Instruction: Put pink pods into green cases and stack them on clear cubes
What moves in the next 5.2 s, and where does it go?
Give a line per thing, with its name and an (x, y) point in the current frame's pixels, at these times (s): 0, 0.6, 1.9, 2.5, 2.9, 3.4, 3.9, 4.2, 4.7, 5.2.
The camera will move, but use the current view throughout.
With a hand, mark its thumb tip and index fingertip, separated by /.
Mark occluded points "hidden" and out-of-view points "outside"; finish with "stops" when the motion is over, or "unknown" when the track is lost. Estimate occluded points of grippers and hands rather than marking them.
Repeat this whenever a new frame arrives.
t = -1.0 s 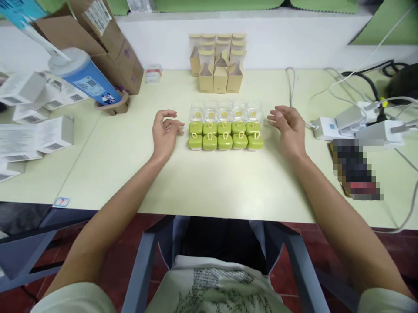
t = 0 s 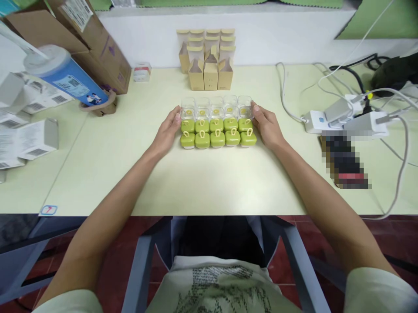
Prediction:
green pod case with loop: (188, 126) (188, 126) (188, 126) (188, 126) (188, 126) (188, 126) (188, 126) (188, 126) (188, 126) (176, 97)
left hand: (180, 114)/(183, 105) (170, 105)/(172, 111) (168, 100)/(166, 102) (167, 99)/(169, 101) (170, 97)/(171, 101) (163, 99)/(168, 99) (176, 95)/(170, 97) (173, 98)/(171, 99) (183, 119)/(179, 118) (172, 92)/(171, 95)
right hand: (251, 104)/(242, 105) (263, 95)/(259, 110) (267, 94)/(268, 96) (271, 93)/(271, 94) unknown

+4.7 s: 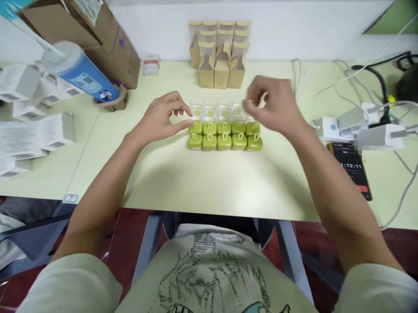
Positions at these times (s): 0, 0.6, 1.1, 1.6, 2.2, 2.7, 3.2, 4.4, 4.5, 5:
green pod case with loop: (196, 127) (186, 98) (196, 100) stops
green pod case with loop: (195, 142) (195, 142) (195, 142) (195, 142) (195, 142) (195, 142) (195, 142) (196, 106) (197, 110) (195, 114)
left hand: (192, 121)/(188, 118) (182, 93)/(181, 96) (193, 92)/(195, 96) (199, 101)/(197, 98) (200, 104)/(199, 101) (201, 109)/(202, 104) (194, 121)/(204, 92) (203, 129)/(198, 100) (203, 128)/(198, 103) (202, 128)/(197, 105)
right hand: (252, 102)/(248, 103) (214, 124)/(213, 129) (212, 125)/(213, 129) (216, 107)/(219, 112) (226, 97)/(226, 103) (250, 91)/(248, 89) (203, 120)/(202, 124) (197, 112)/(190, 107) (193, 118)/(190, 112) (195, 118)/(191, 115)

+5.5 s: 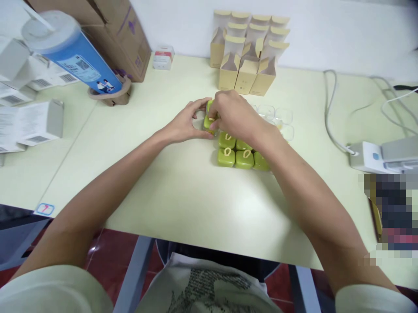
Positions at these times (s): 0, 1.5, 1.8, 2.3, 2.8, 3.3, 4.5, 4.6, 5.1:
green pod case with loop: (210, 123) (219, 121) stops
green pod case with loop: (227, 140) (247, 81) (233, 103) (233, 107) stops
green pod case with loop: (227, 156) (227, 156) (227, 156) (227, 156) (227, 156) (227, 156) (234, 120) stops
left hand: (216, 140)/(214, 104) (220, 143)/(226, 70) (233, 141)/(236, 61) (233, 142)/(241, 62) (237, 141)/(246, 62) (223, 140)/(234, 58) (219, 142)/(234, 76) (225, 144)/(240, 73) (233, 142)/(243, 74)
right hand: (211, 125)/(211, 124) (240, 72)/(246, 74) (234, 98)/(232, 99) (231, 103)/(227, 107) (230, 108)/(229, 109) (234, 88)/(238, 93) (234, 128)/(226, 119) (236, 127)/(226, 118) (233, 131)/(226, 120)

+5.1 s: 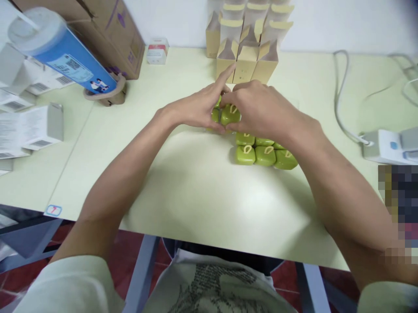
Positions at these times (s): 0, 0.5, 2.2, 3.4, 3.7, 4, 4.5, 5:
green pod case with loop: (245, 138) (245, 138) (284, 68) (252, 99) (250, 103) stops
left hand: (232, 138)/(240, 63) (234, 136)/(238, 63) (212, 132)/(226, 63) (251, 140)/(283, 61) (246, 139)/(274, 57) (249, 139)/(273, 53) (250, 141)/(275, 60) (234, 131)/(270, 71)
right hand: (232, 126)/(225, 115) (222, 130)/(221, 122) (286, 61)/(298, 60) (251, 110)/(240, 102) (252, 104)/(244, 102) (251, 106)/(247, 101) (256, 104)/(250, 101) (237, 156)/(237, 159)

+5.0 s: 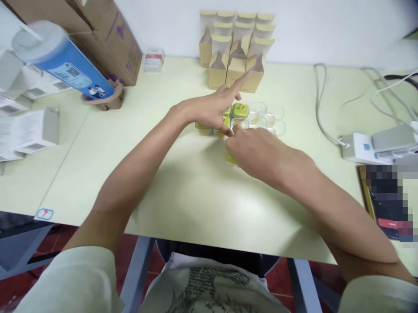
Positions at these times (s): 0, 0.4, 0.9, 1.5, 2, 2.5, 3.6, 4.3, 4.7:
green pod case with loop: (232, 157) (250, 125) (242, 120) (243, 121) (239, 124) stops
green pod case with loop: (253, 141) (253, 141) (253, 141) (253, 141) (253, 141) (253, 141) hidden (267, 88) (261, 103)
left hand: (226, 134)/(257, 80) (232, 141)/(258, 81) (242, 143)/(260, 71) (240, 143)/(259, 71) (245, 142)/(258, 73) (223, 135)/(235, 59) (209, 127)/(216, 76) (209, 132)/(219, 87) (207, 133)/(218, 88)
right hand: (229, 157)/(229, 160) (255, 133)/(247, 130) (240, 130)/(241, 129) (244, 132)/(251, 125) (245, 129)/(248, 125) (244, 118)/(247, 108) unknown

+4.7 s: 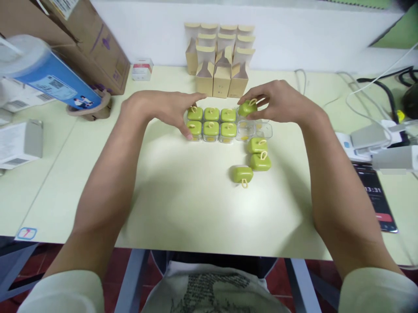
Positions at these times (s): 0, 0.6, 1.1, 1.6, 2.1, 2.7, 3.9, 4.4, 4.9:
green pod case with loop: (258, 146) (258, 146) (258, 146) (258, 146) (275, 136) (299, 121) (261, 119) stops
left hand: (197, 139)/(207, 95) (195, 141)/(206, 98) (196, 140)/(206, 99) (204, 140)/(206, 98) (201, 141)/(207, 98) (197, 131)/(200, 95) (192, 137)/(196, 107) stops
right hand: (246, 118)/(237, 110) (244, 118)/(242, 113) (241, 118)/(239, 114) (263, 116)/(252, 118) unknown

